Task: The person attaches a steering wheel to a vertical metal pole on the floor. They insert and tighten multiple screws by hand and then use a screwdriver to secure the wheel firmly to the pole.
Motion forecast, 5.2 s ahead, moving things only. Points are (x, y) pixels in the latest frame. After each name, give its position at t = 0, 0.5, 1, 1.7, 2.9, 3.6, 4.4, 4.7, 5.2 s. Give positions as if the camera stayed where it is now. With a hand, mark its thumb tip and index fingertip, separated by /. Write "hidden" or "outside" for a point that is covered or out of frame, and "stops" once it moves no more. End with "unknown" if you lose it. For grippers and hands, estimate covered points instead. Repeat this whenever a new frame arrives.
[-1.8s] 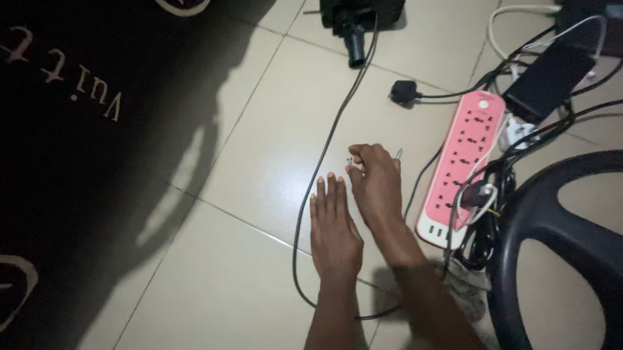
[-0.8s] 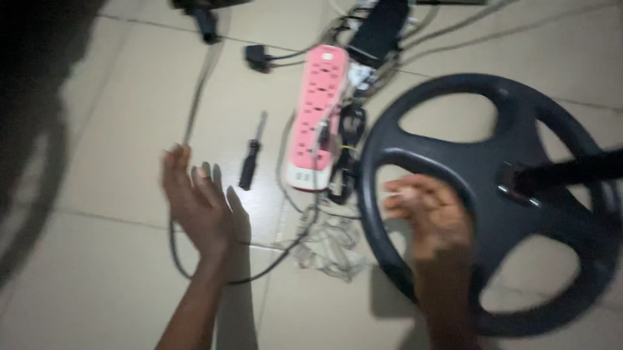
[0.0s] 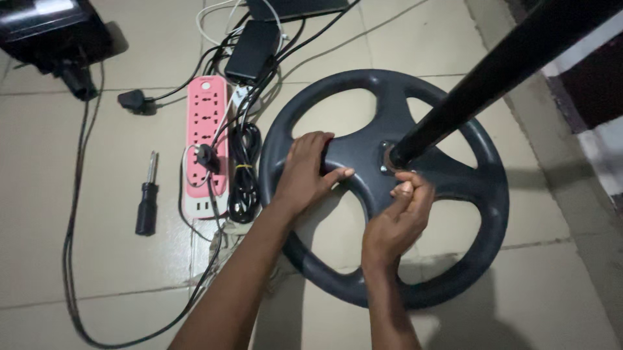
small silver screw: (399, 188) (420, 182) (432, 168) (446, 170) (373, 152) stops
left hand: (350, 173)/(330, 136) (355, 197)/(322, 158) (363, 203)/(326, 173) (359, 203)/(323, 174) (365, 182)/(372, 161) (364, 185)/(371, 164) (362, 184)/(374, 161) (365, 184)/(375, 160) (370, 162)/(360, 144)
right hand: (409, 184)/(398, 178) (427, 179)/(418, 172) (439, 167)/(438, 157) (450, 166)/(444, 157) (379, 159)/(383, 149) (381, 159)/(383, 152) (394, 167)/(411, 161) (397, 147)/(411, 119) (387, 146)/(397, 127)

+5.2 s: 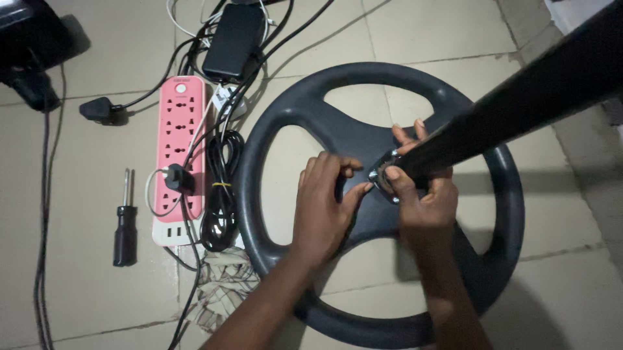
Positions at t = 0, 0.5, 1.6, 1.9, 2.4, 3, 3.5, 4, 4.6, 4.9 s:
left hand: (370, 189)/(356, 168) (375, 183)/(370, 171) (373, 179)/(366, 169) (373, 178)/(373, 167) (377, 181)/(365, 164) (372, 182)/(363, 160) (371, 185)/(367, 163) (372, 178)/(370, 169) (375, 177)/(362, 167) (375, 180)/(374, 166)
right hand: (390, 171)/(400, 148) (390, 172)/(402, 149) (390, 171)/(408, 143) (391, 171)/(408, 143) (391, 170)/(408, 140) (394, 169)/(411, 141) (394, 164)/(407, 140) (394, 166)/(405, 143) stops

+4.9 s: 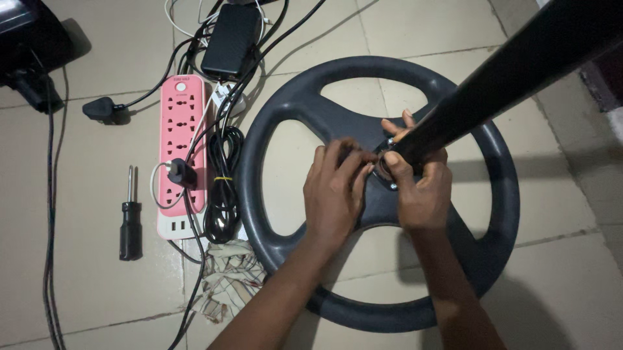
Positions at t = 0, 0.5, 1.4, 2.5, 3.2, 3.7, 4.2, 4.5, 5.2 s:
left hand: (372, 168)/(370, 154) (371, 167)/(369, 156) (368, 179)/(361, 138) (375, 173)/(364, 154) (370, 168)/(358, 149) (367, 165)/(366, 158) (370, 168)/(363, 158) (364, 167)/(371, 154) (353, 191)/(348, 159)

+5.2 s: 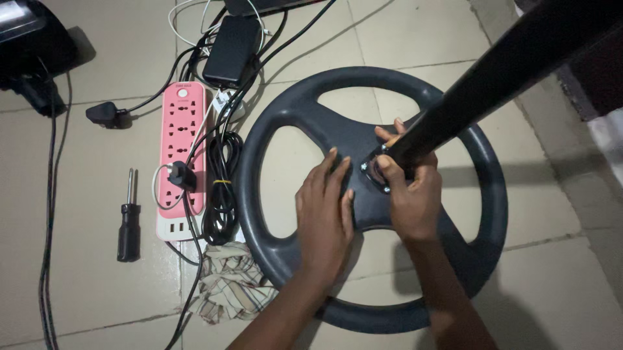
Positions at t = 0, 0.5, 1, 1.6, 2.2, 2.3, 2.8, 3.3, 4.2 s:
black-handled screwdriver: (129, 216) (129, 216) (129, 216) (119, 233) (191, 252) (226, 245) (335, 230) (393, 213) (428, 164)
left hand: (349, 193)/(344, 162) (317, 221)/(316, 191) (90, 279)/(77, 251) (75, 288)/(58, 255) (110, 253)/(119, 235) (148, 224)/(164, 211) (275, 210)/(243, 190) (336, 201)/(330, 210) (361, 181)/(351, 164)
right hand: (380, 158)/(391, 135) (367, 166)/(438, 146) (133, 269)/(134, 253) (88, 251)/(114, 232) (193, 279)/(207, 267) (241, 275)/(254, 258) (346, 247)/(381, 226) (382, 224)/(398, 199) (426, 160)/(448, 148)

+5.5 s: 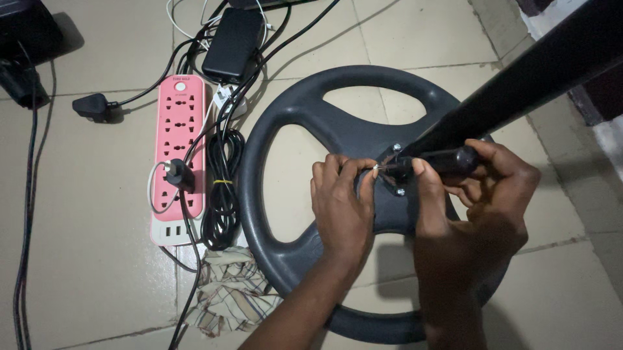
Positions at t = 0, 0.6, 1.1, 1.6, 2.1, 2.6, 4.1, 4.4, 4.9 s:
black-handled screwdriver: (428, 163) (429, 162) (431, 162) (433, 162) (411, 142) (421, 147) (434, 156) (417, 157) (421, 152)
left hand: (374, 175)/(369, 166) (373, 176)/(367, 167) (375, 177)/(370, 167) (375, 176)/(370, 167) (374, 175)/(369, 165) (373, 177)/(370, 164) (392, 179)/(385, 163) (385, 168)/(385, 156) (394, 178)/(392, 153)
right hand: (429, 162)/(481, 147) (429, 155)/(479, 150) (434, 154)/(479, 155) (434, 153)/(481, 156) (415, 143)/(435, 117) (415, 136)/(438, 126) (408, 152)/(452, 158) (425, 173)/(427, 131) (412, 159)/(439, 156)

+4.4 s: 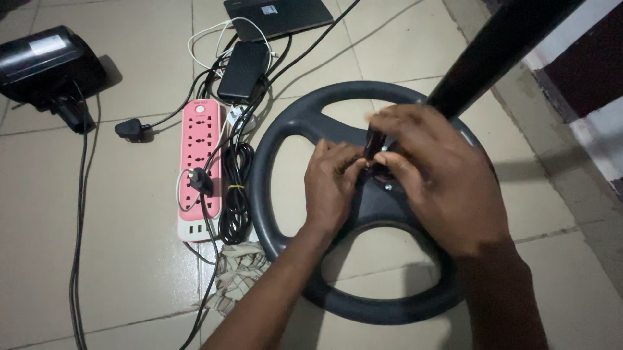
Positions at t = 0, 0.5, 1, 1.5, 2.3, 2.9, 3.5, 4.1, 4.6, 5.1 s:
black-handled screwdriver: (375, 142) (384, 141) (388, 151) (378, 161) (390, 165) (384, 167) (390, 166) (390, 161) (388, 163) (392, 172)
left hand: (365, 160)/(365, 150) (373, 168)/(369, 147) (380, 172)/(380, 146) (370, 193)/(377, 194) (366, 176)/(385, 167) (356, 168)/(378, 174) (353, 160)/(381, 172) (368, 170)/(374, 168) (363, 162)/(380, 170) (360, 163)/(378, 169)
right hand: (381, 155)/(381, 121) (376, 146)/(400, 144) (385, 165)/(389, 139) (363, 172)/(373, 149) (371, 179)/(398, 155) (381, 181)/(389, 163) (396, 182)/(386, 156) (383, 178)/(410, 162) (387, 176)/(393, 156) (397, 179)/(385, 160)

